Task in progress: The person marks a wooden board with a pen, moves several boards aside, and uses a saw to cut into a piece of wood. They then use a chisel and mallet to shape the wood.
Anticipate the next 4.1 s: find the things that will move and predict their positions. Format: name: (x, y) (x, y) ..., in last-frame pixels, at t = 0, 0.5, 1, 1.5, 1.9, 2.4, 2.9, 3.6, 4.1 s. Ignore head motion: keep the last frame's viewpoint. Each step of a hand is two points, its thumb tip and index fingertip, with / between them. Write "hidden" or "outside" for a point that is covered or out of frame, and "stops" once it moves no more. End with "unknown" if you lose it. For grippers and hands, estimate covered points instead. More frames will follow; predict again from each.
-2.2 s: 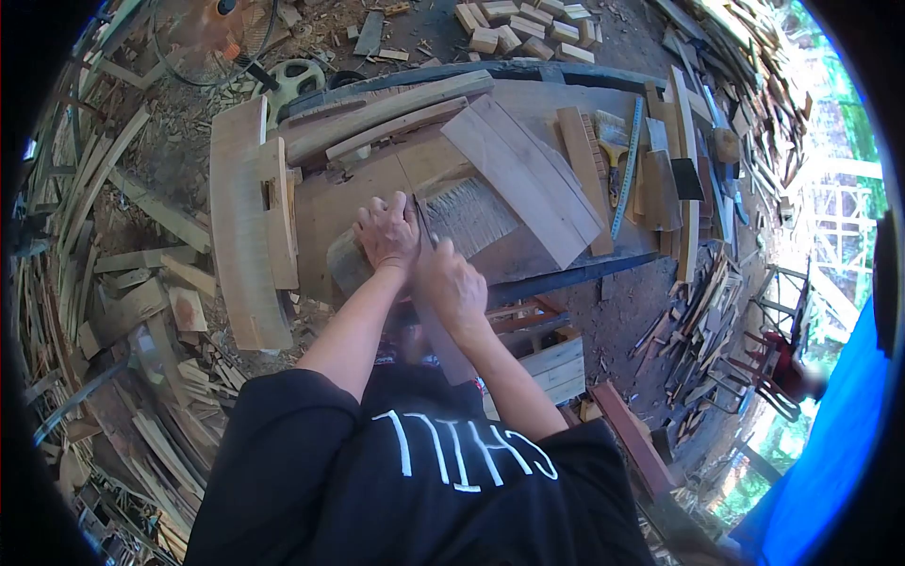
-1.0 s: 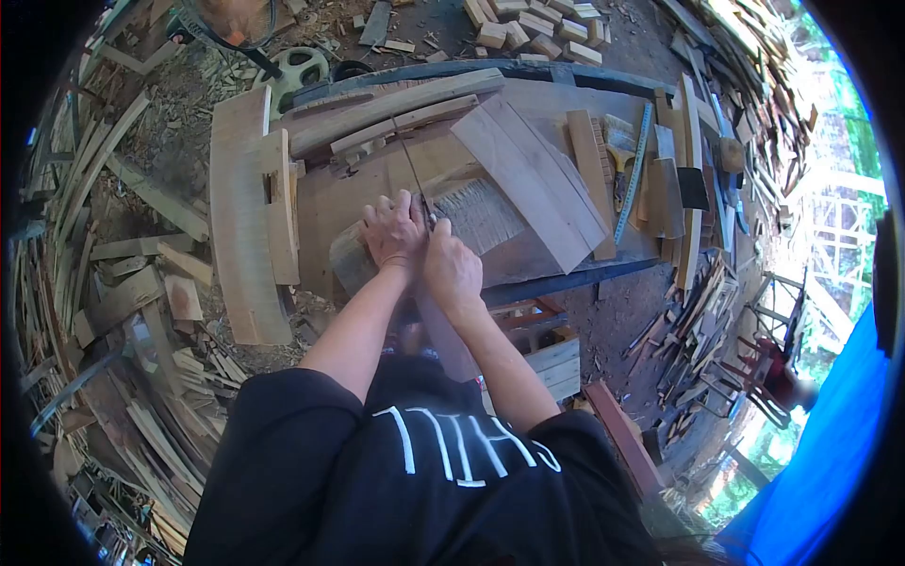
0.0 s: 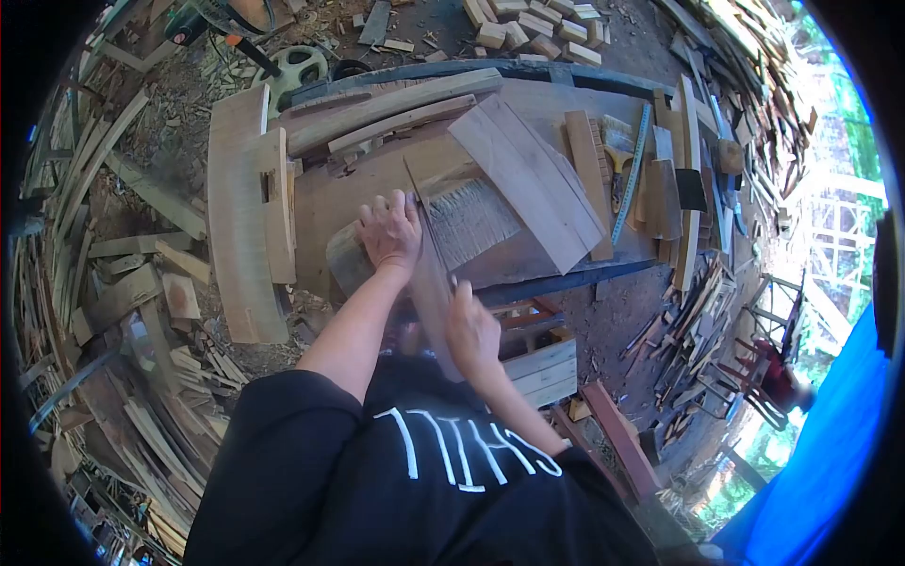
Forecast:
long metal file: (431, 229) (431, 231) (425, 214) (414, 187) (421, 202) (414, 184) (420, 198) (420, 198) (416, 189)
right hand: (448, 293)/(459, 294) (446, 303)/(457, 304) (447, 280)/(452, 277) (432, 241)/(439, 240) (435, 250)/(442, 253) (427, 234)/(437, 234) (437, 252)/(445, 252) (437, 255)/(446, 255) (431, 243)/(441, 243)

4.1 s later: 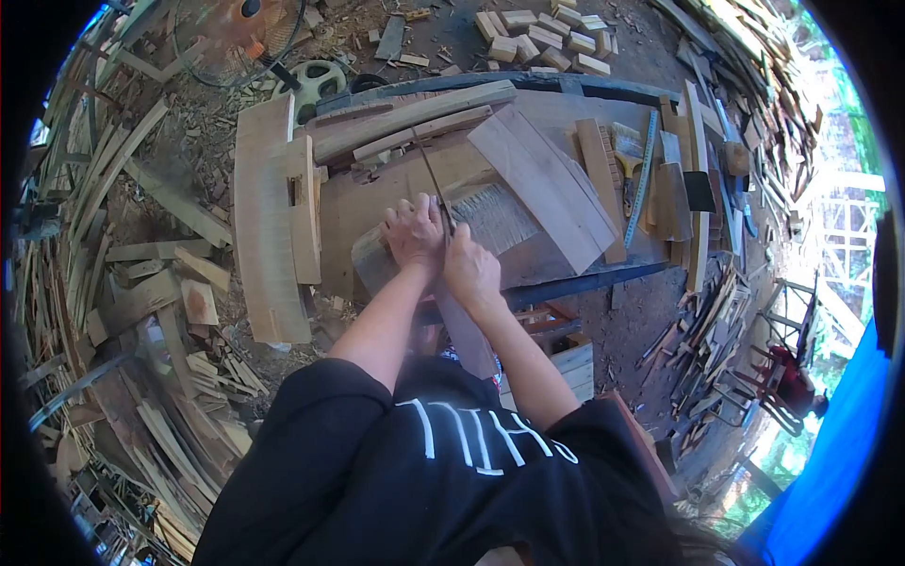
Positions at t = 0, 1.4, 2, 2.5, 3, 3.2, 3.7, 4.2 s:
long metal file: (438, 192) (454, 234) (436, 190) (440, 197) (450, 220) (447, 214) (441, 196) (445, 210)
right hand: (453, 244)/(463, 243) (470, 291)/(477, 293) (454, 244)/(460, 245) (451, 245)/(461, 246) (465, 274)/(472, 272) (457, 254)/(465, 254) (453, 241)/(460, 239) (458, 255)/(465, 251)

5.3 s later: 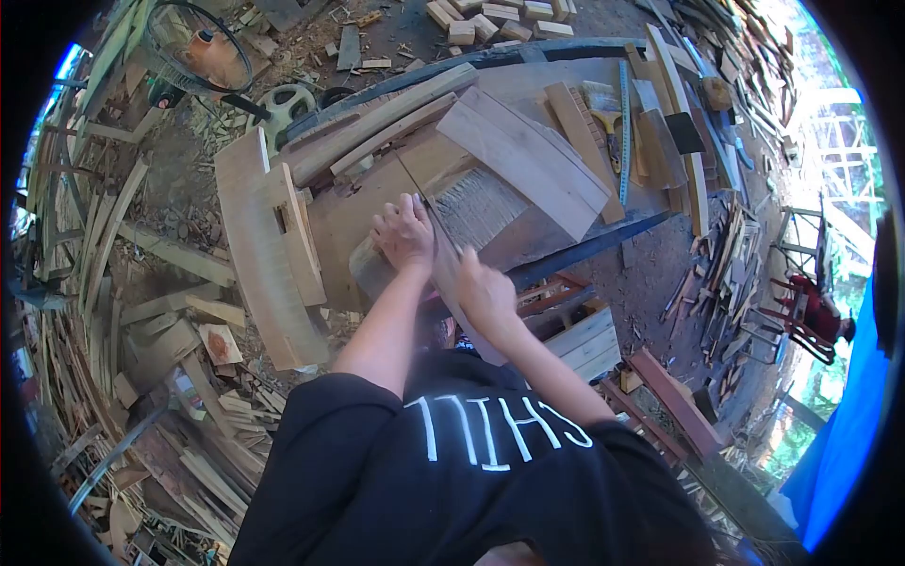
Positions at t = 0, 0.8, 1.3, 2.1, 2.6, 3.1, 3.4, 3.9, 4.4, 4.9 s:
long metal file: (436, 218) (441, 227) (432, 210) (420, 187) (443, 221) (430, 206) (434, 210) (436, 235) (444, 220) (419, 182)
narrow flat wooden board: (448, 284) (449, 280) (447, 286) (450, 288) (458, 280) (457, 287) (457, 277) (447, 266) (458, 279) (456, 279)
right hand: (464, 271)/(470, 267) (470, 286)/(477, 284) (449, 249)/(456, 246) (442, 229)/(448, 226) (474, 272)/(484, 272) (446, 234)/(455, 235) (462, 255)/(472, 254) (452, 271)/(459, 271) (468, 265)/(479, 271) (435, 214)/(449, 220)

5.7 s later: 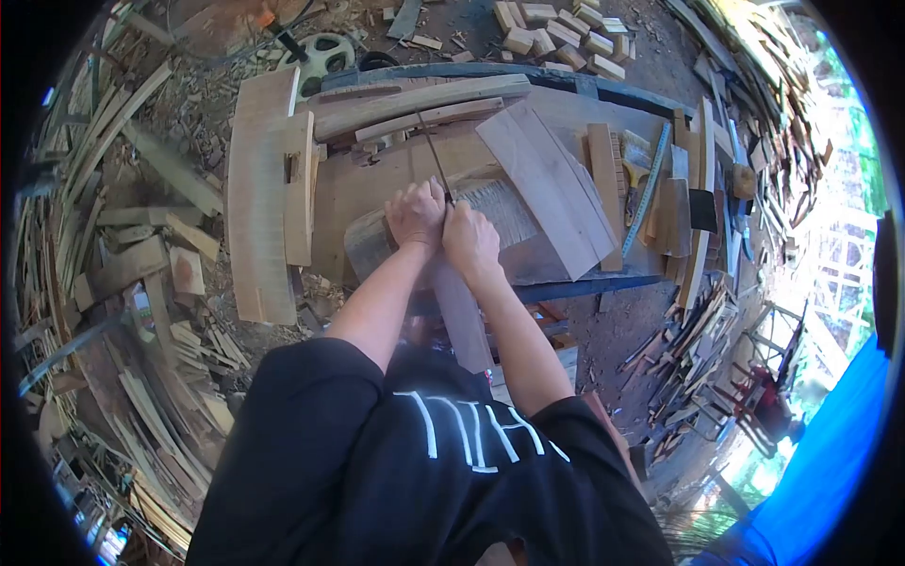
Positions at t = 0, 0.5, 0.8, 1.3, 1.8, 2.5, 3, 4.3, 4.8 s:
long metal file: (441, 173) (453, 206) (445, 183) (496, 231) (467, 190) (450, 196) (449, 215) (456, 213) (455, 203)
right hand: (448, 216)/(457, 226) (464, 254)/(471, 259) (454, 231)/(463, 238) (505, 303)/(508, 314) (482, 251)/(488, 251) (461, 249)/(468, 247) (454, 247)/(464, 239) (464, 272)/(471, 269) (459, 254)/(469, 252)

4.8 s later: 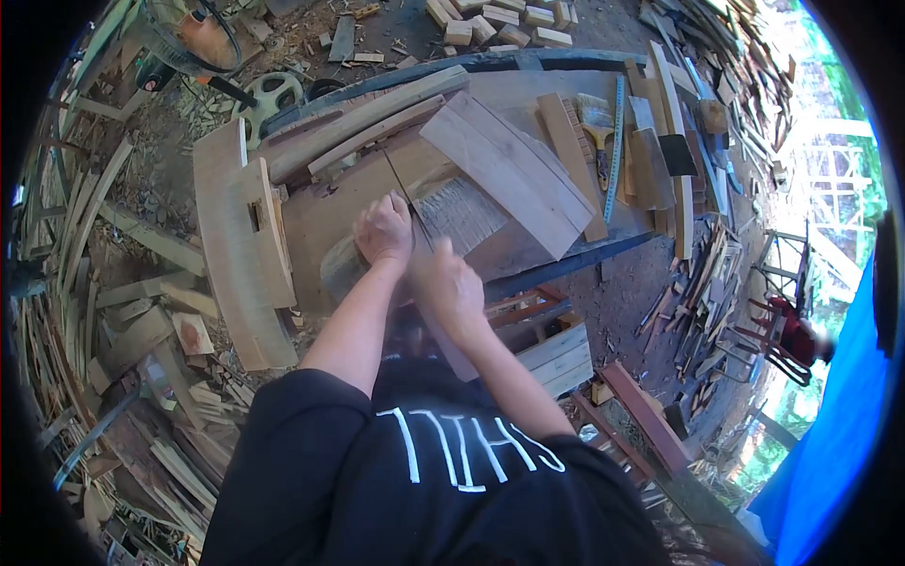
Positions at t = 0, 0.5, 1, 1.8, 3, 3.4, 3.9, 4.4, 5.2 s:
long metal file: (416, 212) (418, 224) (426, 239) (420, 225) (414, 206) (413, 205) (416, 208) (426, 232) (411, 208)
right hand: (431, 261)/(441, 257) (429, 255)/(436, 252) (441, 285)/(450, 280) (445, 288)/(452, 283) (432, 260)/(440, 256) (429, 254)/(436, 251) (443, 276)/(446, 267) (445, 282)/(449, 279) (429, 253)/(436, 248)

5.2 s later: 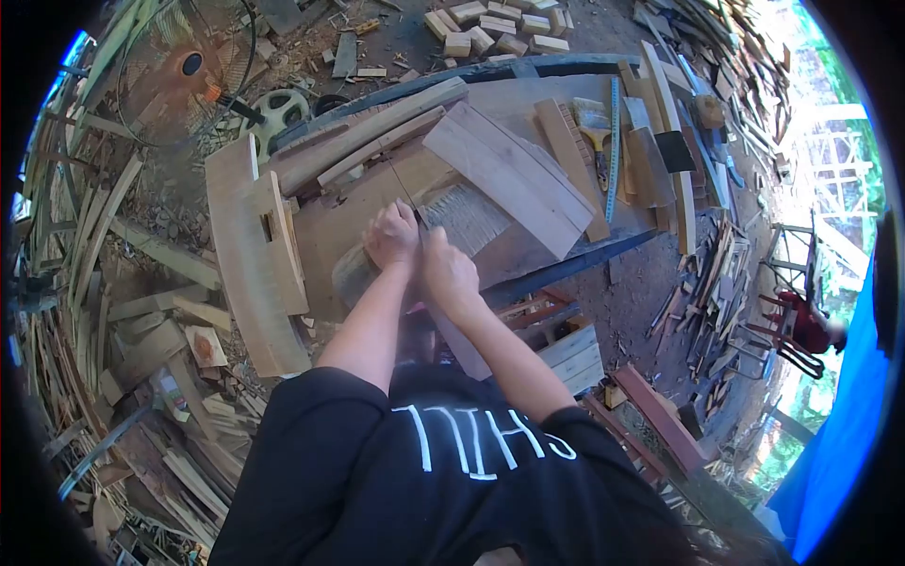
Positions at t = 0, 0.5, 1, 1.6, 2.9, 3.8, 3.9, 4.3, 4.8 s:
long metal file: (417, 215) (421, 219) (435, 238) (461, 233) (687, 136) (680, 146) stops
narrow flat wooden board: (431, 297) (438, 282) (438, 289) (445, 290) (468, 258) (498, 256) stops
left hand: (400, 203)/(399, 216) (393, 202)/(394, 218) (397, 199)/(395, 213) (402, 199)/(400, 213) (354, 230)/(346, 241) (396, 230)/(358, 248) (423, 237)/(380, 256) (469, 274)/(434, 297) (490, 304)/(461, 324)
right hand: (436, 256)/(442, 251) (460, 275)/(463, 269) (449, 275)/(456, 271) (483, 314)/(497, 308) (698, 172)/(705, 166) (702, 179)/(705, 175) (717, 178)/(717, 175) (718, 153)/(720, 153) (703, 167)/(708, 162)

